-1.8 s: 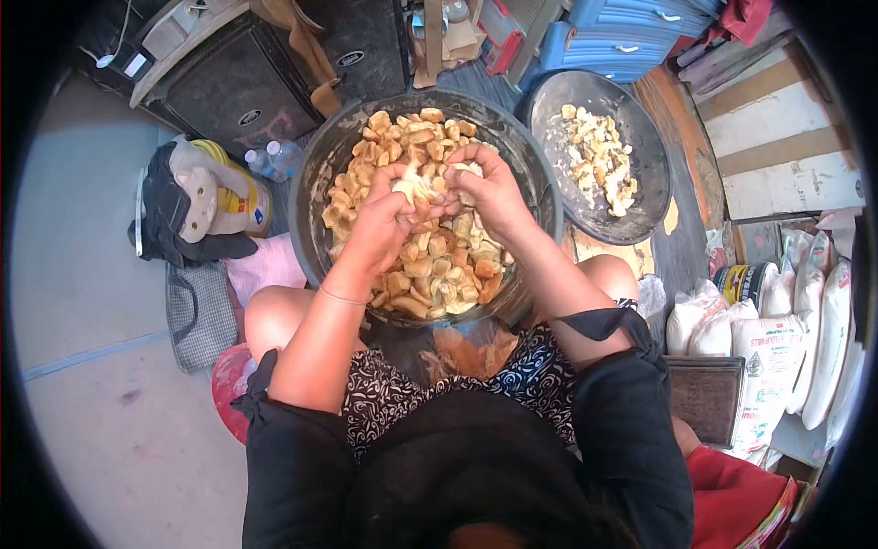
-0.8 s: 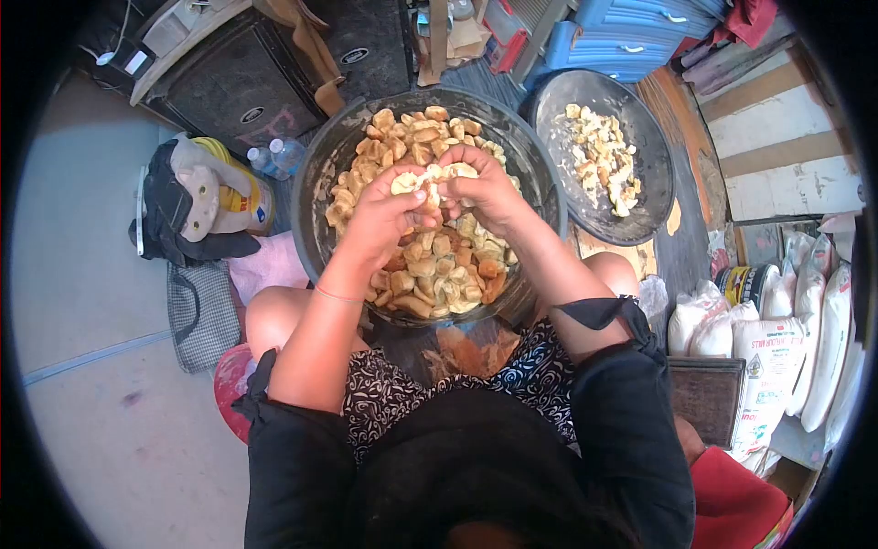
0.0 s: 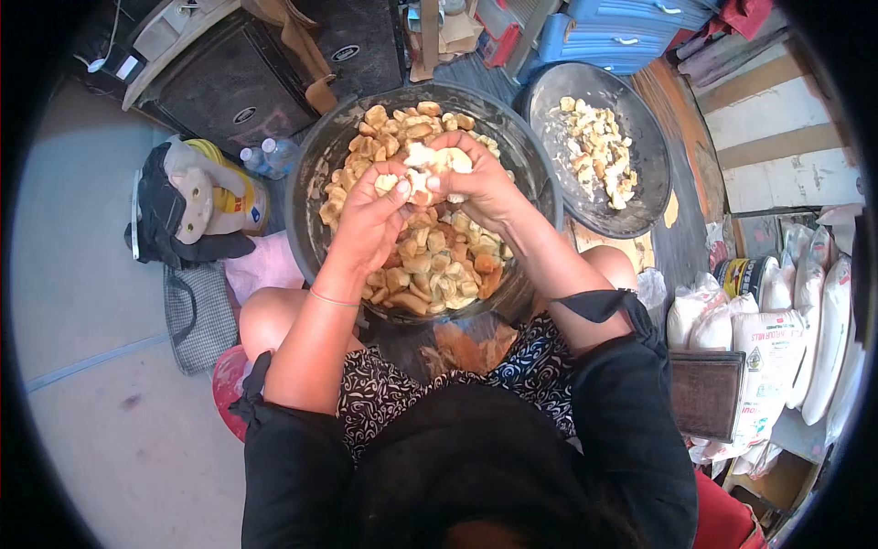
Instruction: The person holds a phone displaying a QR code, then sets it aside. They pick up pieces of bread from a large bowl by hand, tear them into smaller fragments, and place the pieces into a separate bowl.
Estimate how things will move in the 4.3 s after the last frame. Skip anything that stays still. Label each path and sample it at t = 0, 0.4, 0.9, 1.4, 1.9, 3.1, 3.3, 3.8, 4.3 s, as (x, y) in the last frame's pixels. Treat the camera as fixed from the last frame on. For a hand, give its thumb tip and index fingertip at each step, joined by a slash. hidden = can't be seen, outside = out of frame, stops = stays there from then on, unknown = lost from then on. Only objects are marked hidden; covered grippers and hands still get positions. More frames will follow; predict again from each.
piece of bread: (427, 170) (429, 189) (608, 133) hidden hidden hidden hidden hidden hidden
piece of bread: hidden hidden hidden hidden (405, 199) (426, 175) (433, 174) (453, 204) hidden
left hand: (406, 179)/(405, 170) (423, 209)/(409, 163) (412, 214)/(414, 174) (408, 224)/(409, 202) (413, 205)/(410, 182) (412, 171)/(413, 153) (410, 166)/(417, 155) (434, 203)/(438, 174) (417, 239)/(414, 214)
right hand: (432, 178)/(431, 147) (417, 200)/(421, 173) (626, 126)/(604, 123) (413, 231)/(414, 214) (409, 189)/(407, 184) (429, 162)/(423, 159) (446, 162)/(440, 160) (445, 180)/(436, 162) (442, 225)/(447, 220)

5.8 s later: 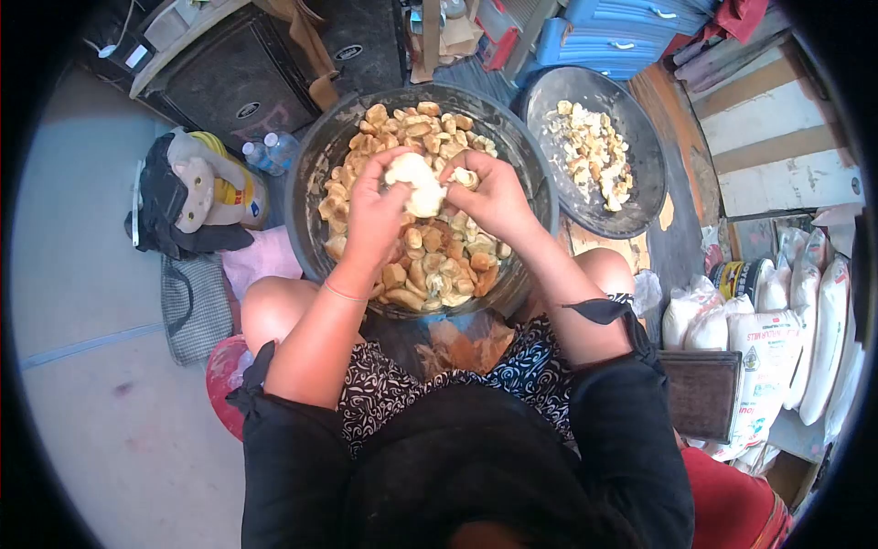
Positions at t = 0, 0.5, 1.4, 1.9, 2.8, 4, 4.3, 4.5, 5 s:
piece of bread: (421, 185) (418, 184) (402, 164) (394, 167) (361, 167) (388, 167) (388, 193) (401, 185) (404, 181)
left hand: (412, 184)/(412, 148) (401, 180)/(408, 149) (387, 160)/(381, 139) (383, 159)/(377, 144) (343, 144)/(343, 140) (351, 140)/(345, 131) (364, 145)/(360, 142) (378, 152)/(375, 147) (350, 146)/(354, 144)
right hand: (441, 187)/(443, 178) (437, 182)/(432, 168) (429, 157)/(425, 145) (418, 159)/(421, 155) (404, 205)/(403, 196) (419, 164)/(417, 154) (388, 222)/(384, 200) (394, 191)/(394, 171) (412, 178)/(408, 167)

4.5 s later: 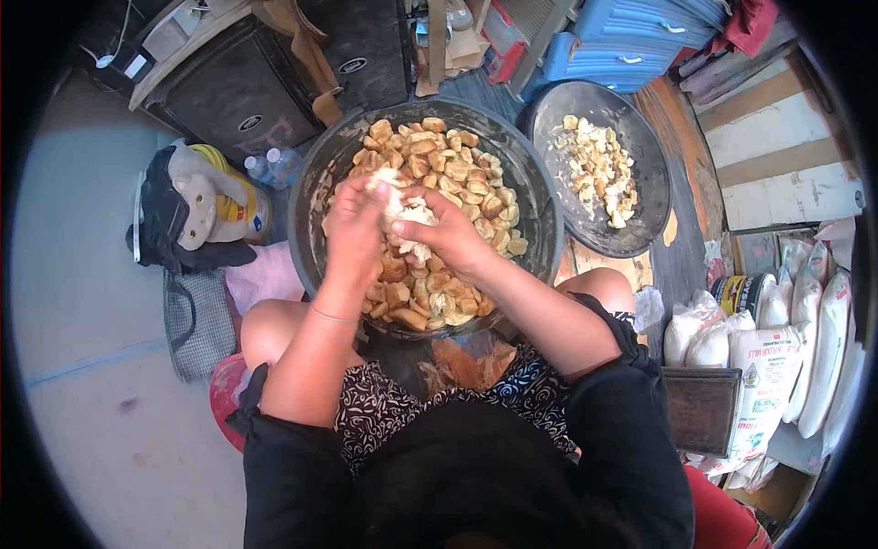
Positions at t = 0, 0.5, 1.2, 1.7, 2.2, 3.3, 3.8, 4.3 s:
piece of bread: hidden hidden hidden hidden (391, 210) (432, 216) (423, 207) (431, 215)
left hand: (382, 182)/(379, 175) (353, 175)/(357, 173) (348, 188)/(349, 169) (357, 189)/(359, 176) (377, 202)/(372, 185) (411, 227)/(420, 205) (411, 219)/(412, 192) (407, 205)/(410, 185)
right hand: (398, 224)/(398, 200) (416, 208)/(412, 195) (505, 178)/(498, 185) (414, 246)/(415, 220) (392, 216)/(390, 198) (467, 208)/(461, 198) (423, 215)/(420, 203) (416, 224)/(426, 207)

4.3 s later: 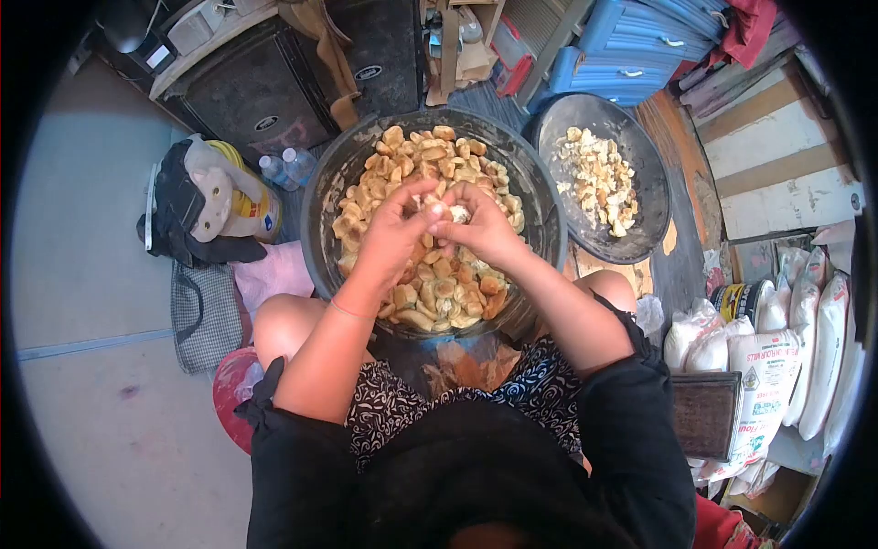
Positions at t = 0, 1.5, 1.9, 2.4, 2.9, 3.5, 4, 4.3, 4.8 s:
piece of bread: hidden hidden (424, 192) (440, 180) (430, 186) (422, 192) (433, 186) (432, 181) (438, 194)
left hand: (427, 201)/(429, 183) (417, 203)/(418, 195) (409, 205)/(409, 178) (381, 173)/(392, 167) (419, 182)/(427, 171) (416, 181)/(423, 176) (428, 196)/(429, 176) (428, 188)/(430, 176) (422, 173)/(422, 154)
right hand: (435, 220)/(443, 204) (432, 221)/(431, 201) (413, 191)/(416, 174) (453, 177)/(452, 159) (455, 178)/(443, 168) (442, 197)/(437, 172) (429, 183)/(425, 174) (441, 183)/(438, 172) (438, 180)/(434, 166)

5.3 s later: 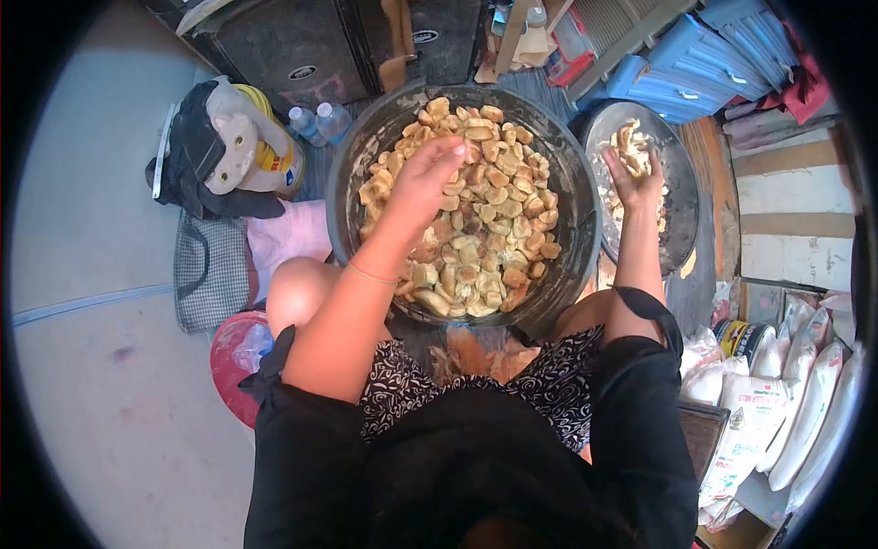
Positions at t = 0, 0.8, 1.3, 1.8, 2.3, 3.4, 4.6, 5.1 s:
piece of bread: hidden hidden (454, 165) (488, 202) (481, 192) (478, 194) (488, 186) (483, 183)
left hand: (463, 147)/(472, 143) (424, 143)/(428, 134) (454, 182)/(436, 148) (464, 202)/(467, 175) (452, 188)/(468, 163) (459, 180)/(460, 168) (496, 186)/(491, 168) (480, 187)/(487, 159)
right hand: (646, 148)/(628, 144) (428, 173)/(427, 153) (466, 158)/(464, 134) (499, 217)/(511, 176) (510, 187)/(504, 176) (508, 164)/(500, 161) (495, 195)/(503, 170) (527, 172)/(520, 161)

